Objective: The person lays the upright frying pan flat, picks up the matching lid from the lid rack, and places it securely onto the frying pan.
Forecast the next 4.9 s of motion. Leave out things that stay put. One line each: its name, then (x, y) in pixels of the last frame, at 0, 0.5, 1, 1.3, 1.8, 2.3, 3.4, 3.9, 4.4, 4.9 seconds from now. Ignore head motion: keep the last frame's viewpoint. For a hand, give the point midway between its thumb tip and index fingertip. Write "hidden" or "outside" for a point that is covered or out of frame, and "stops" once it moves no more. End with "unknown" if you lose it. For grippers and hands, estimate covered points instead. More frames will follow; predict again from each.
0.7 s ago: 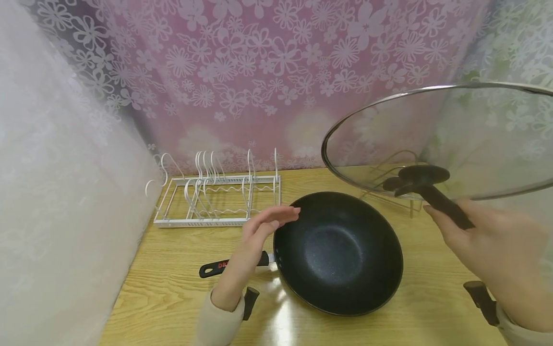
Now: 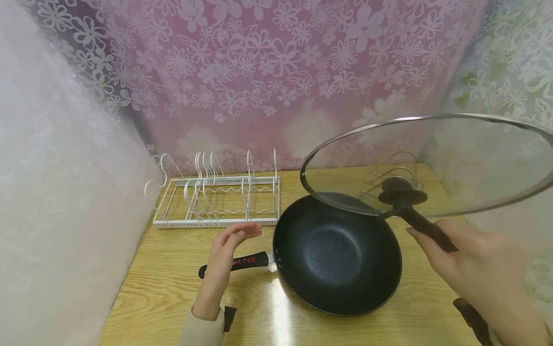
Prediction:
glass pan lid with black handle: (425, 167) (413, 179) (393, 190) (383, 194) (374, 199) (362, 209) (348, 237) (344, 243) (341, 247) (339, 250)
left hand: (257, 227) (256, 238) (262, 255) (262, 260) stops
right hand: (432, 239) (417, 246) (404, 252) (402, 258) (394, 255) (389, 258) (374, 251) (368, 248) (362, 243) (359, 245)

